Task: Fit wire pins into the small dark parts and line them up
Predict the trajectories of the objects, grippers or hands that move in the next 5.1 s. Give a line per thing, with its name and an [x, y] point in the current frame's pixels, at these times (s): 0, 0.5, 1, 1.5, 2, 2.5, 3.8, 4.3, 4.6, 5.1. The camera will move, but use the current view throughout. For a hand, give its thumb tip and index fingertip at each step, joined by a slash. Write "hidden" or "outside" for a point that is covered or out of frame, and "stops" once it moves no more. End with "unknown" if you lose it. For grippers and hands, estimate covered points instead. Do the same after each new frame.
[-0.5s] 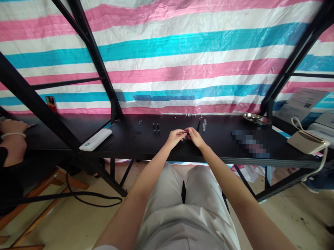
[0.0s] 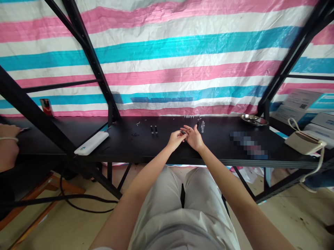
small dark cylindrical part: [182, 133] [163, 129] [161, 128] stops
left hand: [188, 134]/[186, 135] [166, 131]/[165, 132] [163, 132]/[161, 133] [163, 132]/[161, 133] [172, 133]/[171, 136] [171, 133]/[170, 137] [175, 135]/[177, 133] stops
right hand: [196, 124]/[182, 126] [195, 124]/[185, 127] [194, 125]/[185, 129] [208, 126]/[203, 127] [202, 125]/[206, 126] [199, 128]/[197, 126] [184, 132]/[182, 131] [182, 133]/[180, 132] [183, 133]/[182, 132] [185, 134]/[183, 133]

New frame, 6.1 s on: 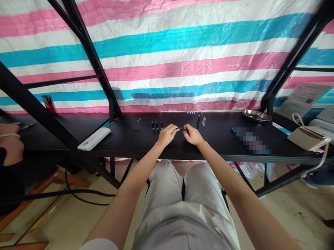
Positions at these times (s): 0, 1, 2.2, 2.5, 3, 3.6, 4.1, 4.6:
small dark cylindrical part: [182, 130] [182, 132] [171, 126] [170, 126] [168, 126] [166, 124] stops
left hand: [178, 130]/[178, 128] [181, 134]/[180, 132] [172, 128]/[174, 128] [172, 129]/[171, 130] [170, 128]/[168, 129] [168, 127]/[166, 130] [171, 128]/[168, 131] [178, 131]/[174, 136]
right hand: [184, 132]/[183, 130] [184, 135]/[181, 127] [187, 132]/[183, 127] [187, 132]/[183, 127] [187, 132]/[183, 127] [187, 132]/[183, 127] [207, 122]/[208, 121] [203, 119]/[205, 119]

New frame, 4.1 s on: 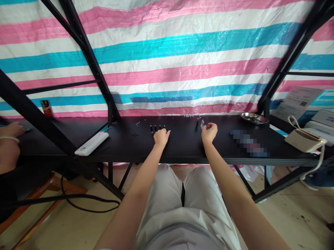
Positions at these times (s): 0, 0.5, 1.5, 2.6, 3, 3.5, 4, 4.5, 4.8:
small dark cylindrical part: hidden hidden [189, 126] [183, 128] [180, 130] [181, 131] [181, 132] stops
left hand: [170, 131]/[166, 135] [176, 134]/[172, 140] [177, 134]/[176, 134] [174, 131]/[174, 129] [174, 130]/[174, 129] [176, 133]/[177, 130] [178, 135]/[178, 134] stops
right hand: [205, 126]/[206, 124] [201, 122]/[203, 123] [191, 127]/[189, 127] [185, 131]/[183, 128] [183, 133]/[180, 131] [184, 132]/[179, 126] [184, 134]/[179, 125] [185, 135]/[179, 125] [187, 137]/[179, 127]

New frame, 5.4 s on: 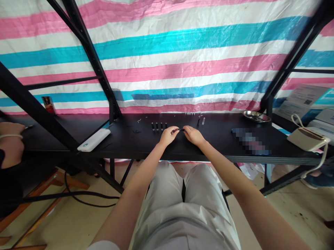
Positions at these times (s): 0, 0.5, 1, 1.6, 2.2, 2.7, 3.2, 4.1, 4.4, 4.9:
small dark cylindrical part: [181, 129] [180, 127] [169, 126] stops
small dark cylindrical part: [198, 122] [198, 122] [198, 122] [198, 122] [198, 122] [191, 123] [181, 130] [181, 127] [179, 129] [177, 125]
thin silver wire pin: [204, 122] [204, 122] [204, 122] [204, 122] [202, 122] hidden hidden [176, 126] hidden hidden
left hand: [178, 131]/[179, 129] [164, 124]/[165, 127] [163, 125]/[165, 128] [164, 125]/[165, 128] [166, 126]/[167, 130] [170, 128]/[170, 131] [177, 134]/[180, 128] [174, 128]/[175, 127] [175, 130]/[176, 128] [166, 125]/[168, 125]
right hand: [184, 132]/[182, 129] [179, 131]/[180, 131] [169, 130]/[170, 130] [170, 132]/[172, 129] [201, 127]/[205, 125] [189, 125]/[192, 126] [180, 132]/[181, 132] [182, 129]/[183, 129] [180, 131]/[179, 127] [178, 127]/[179, 126]

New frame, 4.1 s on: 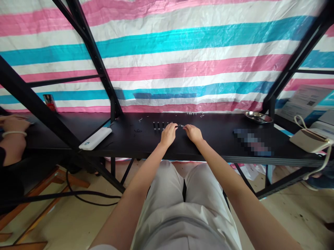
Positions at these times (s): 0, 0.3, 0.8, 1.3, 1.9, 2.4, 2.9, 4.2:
left hand: [176, 127]/[178, 126] [178, 129]/[179, 128] [168, 124]/[170, 124] [166, 124]/[168, 124] [169, 126]/[171, 126] [185, 137]/[186, 136] [185, 139]/[187, 135] unknown
right hand: [184, 128]/[185, 129] [182, 130]/[182, 127] [181, 126]/[181, 126] [177, 127]/[178, 128] [176, 130]/[178, 129] [192, 132]/[193, 129] [194, 133]/[195, 128] [182, 132]/[183, 130]

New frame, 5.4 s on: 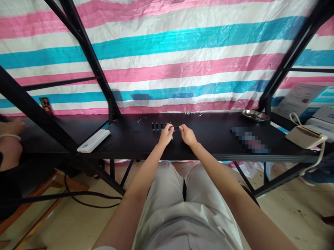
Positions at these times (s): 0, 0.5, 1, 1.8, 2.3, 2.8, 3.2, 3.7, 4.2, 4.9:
small dark cylindrical part: [177, 128] [174, 125] [171, 129] [173, 131] [173, 131] [174, 132] [175, 131] [200, 122] stops
left hand: [173, 128]/[174, 128] [169, 127]/[170, 127] [166, 130]/[168, 128] [170, 132]/[172, 129] [170, 133]/[173, 130] [174, 135]/[173, 132] stops
right hand: [180, 127]/[179, 130] [182, 126]/[180, 128] [179, 130]/[177, 129] [176, 134]/[174, 133] [174, 135]/[174, 136] [175, 135]/[175, 136] [175, 135]/[175, 136] [198, 123]/[199, 124] [200, 125]/[201, 125] [201, 127]/[201, 126]

